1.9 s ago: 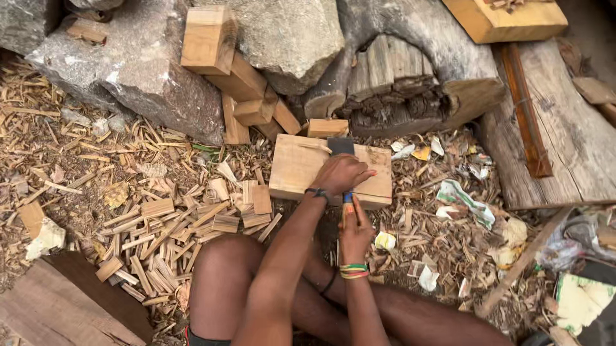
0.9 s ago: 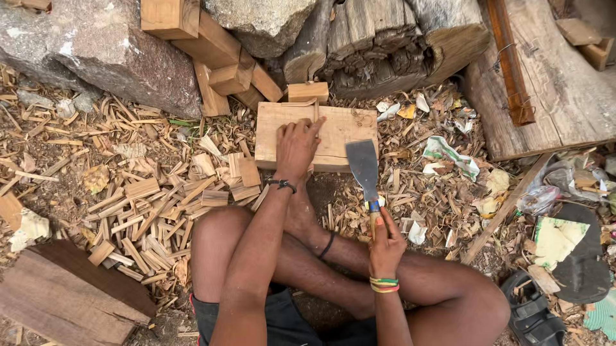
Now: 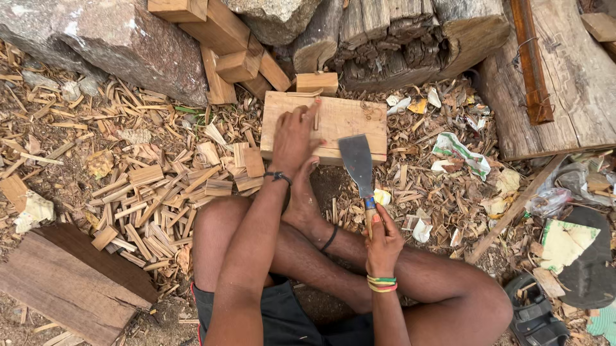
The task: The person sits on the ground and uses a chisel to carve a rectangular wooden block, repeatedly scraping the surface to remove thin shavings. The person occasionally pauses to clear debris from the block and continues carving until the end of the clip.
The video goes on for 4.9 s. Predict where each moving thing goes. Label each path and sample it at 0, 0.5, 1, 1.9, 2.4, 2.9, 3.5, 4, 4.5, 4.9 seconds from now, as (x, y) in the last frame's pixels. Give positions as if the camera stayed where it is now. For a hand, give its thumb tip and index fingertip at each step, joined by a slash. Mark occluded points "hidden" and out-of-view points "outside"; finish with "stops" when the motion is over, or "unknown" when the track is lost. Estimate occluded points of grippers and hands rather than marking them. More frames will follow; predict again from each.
wide-bladed chisel with wooden handle and blue collar: (365, 186) (352, 186) (350, 183) (340, 176) (338, 165) (340, 159) (331, 147) (396, 151) (369, 184) (368, 183)
left hand: (325, 143)/(318, 102) (381, 189)/(366, 188) (377, 178)/(361, 183) (372, 169)/(350, 175) (369, 161)/(353, 165) (370, 154)/(355, 156) (361, 140)/(353, 135) (315, 133)/(305, 111) (332, 139)/(327, 122) (319, 140)/(317, 108)
right hand: (376, 219)/(378, 205) (367, 218)/(366, 205) (365, 210)/(365, 198) (346, 203)/(349, 190) (345, 193)/(347, 179) (344, 184)/(346, 171) (336, 175)/(337, 162) (402, 183)/(397, 171) (382, 211)/(382, 201) (381, 210)/(381, 200)

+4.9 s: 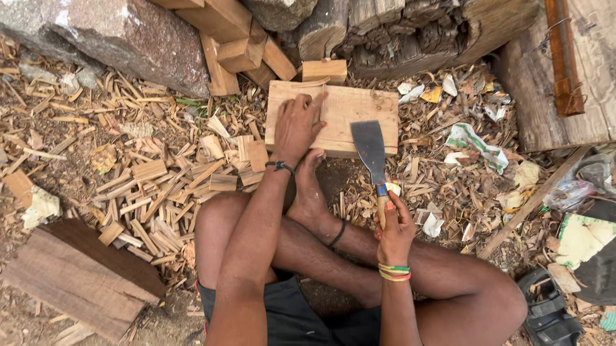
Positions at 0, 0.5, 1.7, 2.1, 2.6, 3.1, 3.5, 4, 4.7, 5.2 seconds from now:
wide-bladed chisel with wooden handle and blue collar: (376, 173) (366, 180) (345, 175) (342, 167) (341, 150) (341, 141) (343, 145) (345, 142) (340, 132) (339, 137)
thin wooden stick: (321, 103) (308, 87) (308, 87) (308, 87) (308, 87) (308, 87) (308, 87) (308, 87) (308, 87) (314, 100)
left hand: (325, 125)/(324, 91) (378, 169)/(379, 125) (379, 168)/(363, 169) (377, 165)/(361, 164) (377, 151)/(356, 150) (378, 139)/(358, 136) (357, 137)/(360, 127) (292, 90)/(294, 83) (362, 150)/(364, 127) (356, 141)/(359, 132)
right hand: (389, 203)/(390, 191) (377, 210)/(378, 196) (352, 204)/(357, 191) (347, 199)/(351, 186) (344, 184)/(347, 172) (347, 171)/(346, 159) (355, 175)/(357, 164) (353, 172)/(357, 161) (348, 163)/(354, 151) (348, 162)/(348, 152)

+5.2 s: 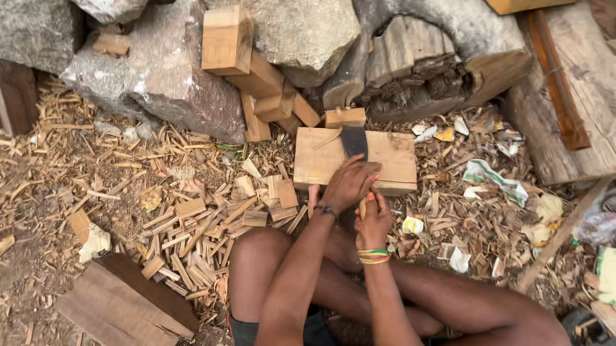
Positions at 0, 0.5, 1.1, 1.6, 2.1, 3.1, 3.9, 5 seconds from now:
wide-bladed chisel with wooden handle and blue collar: (360, 171) (411, 205) (396, 210) (397, 216) (379, 210) (377, 205) (364, 193) (386, 208)
left hand: (376, 175)/(378, 167) (347, 165)/(344, 138) (350, 162)/(352, 136) (386, 182)/(371, 137) (409, 204)/(389, 204) (407, 199)/(390, 198) (395, 187)/(379, 186) (424, 203)/(401, 202)
right hand: (370, 194)/(369, 185) (417, 233)/(418, 223) (399, 241)/(396, 231) (407, 246)/(409, 230) (399, 239)/(393, 225) (397, 234)/(393, 222) (375, 226)/(374, 211) (404, 235)/(400, 221)

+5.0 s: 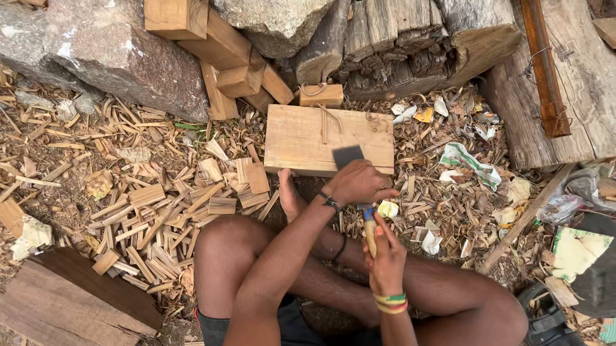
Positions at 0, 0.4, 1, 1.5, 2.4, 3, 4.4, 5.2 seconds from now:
wide-bladed chisel with wooden handle and blue collar: (362, 200) (362, 203) (358, 197) (346, 197) (335, 163) (409, 165) (362, 203) (349, 196)
left hand: (400, 195)/(377, 194) (396, 199)/(372, 197) (389, 188)/(371, 189) (380, 187)/(357, 188) (372, 157)/(353, 155) (319, 158)/(310, 132) (389, 204)/(391, 176) (375, 188)/(364, 183)
right hand: (380, 228)/(376, 213) (380, 231)/(375, 216) (378, 227)/(373, 213) (360, 227)/(358, 210) (348, 191)/(346, 177) (412, 199)/(405, 180) (379, 234)/(375, 219) (362, 225)/(359, 210)

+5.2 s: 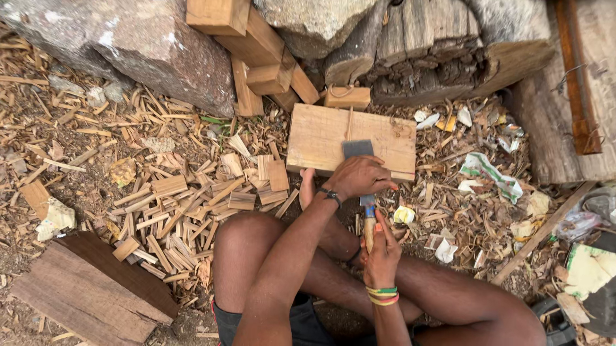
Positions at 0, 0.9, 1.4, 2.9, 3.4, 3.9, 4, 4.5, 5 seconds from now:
wide-bladed chisel with wooden handle and blue collar: (366, 195) (364, 155) (400, 193) (397, 201) (400, 201) (376, 198) (376, 194) (372, 190) (370, 184)
left hand: (394, 189)/(382, 183) (393, 149)/(383, 143) (356, 154)/(351, 128) (352, 146)/(346, 129) (359, 148)/(347, 111) (410, 202)/(412, 176) (411, 196)/(412, 171) (398, 178)/(403, 169) (393, 166)/(403, 160)
right hand: (378, 225)/(375, 210) (372, 184)/(371, 171) (409, 220)/(408, 206) (406, 234)/(407, 218) (406, 233)/(407, 218) (390, 227)/(384, 212) (389, 225)/(384, 211) (383, 222)/(382, 208) (379, 216)/(378, 200)

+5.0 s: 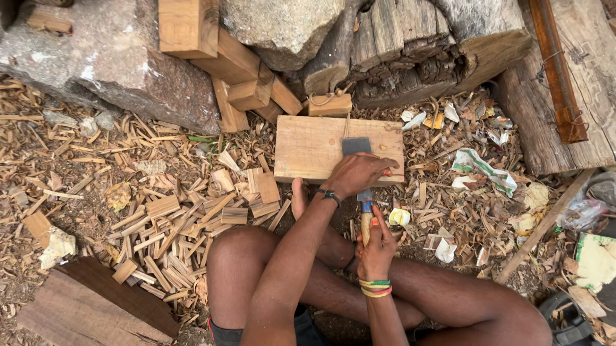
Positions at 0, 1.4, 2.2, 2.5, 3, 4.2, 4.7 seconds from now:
wide-bladed chisel with wooden handle and blue collar: (364, 190) (359, 165) (380, 181) (379, 169) (374, 165) (363, 163) (368, 167)
thin wooden stick: (346, 126) hidden (390, 69) outside hidden hidden hidden
left hand: (386, 171)/(396, 164) (352, 156)/(331, 132) (374, 101)/(364, 95) outside (399, 45)/(398, 33) (188, 205)/(179, 194) (187, 241)/(172, 232)
right hand: (376, 223)/(374, 206) (378, 197)/(367, 182) (389, 206)/(384, 196) (388, 193)/(381, 187) (381, 195)/(374, 189) (360, 196)/(359, 200) (362, 195)/(363, 200)

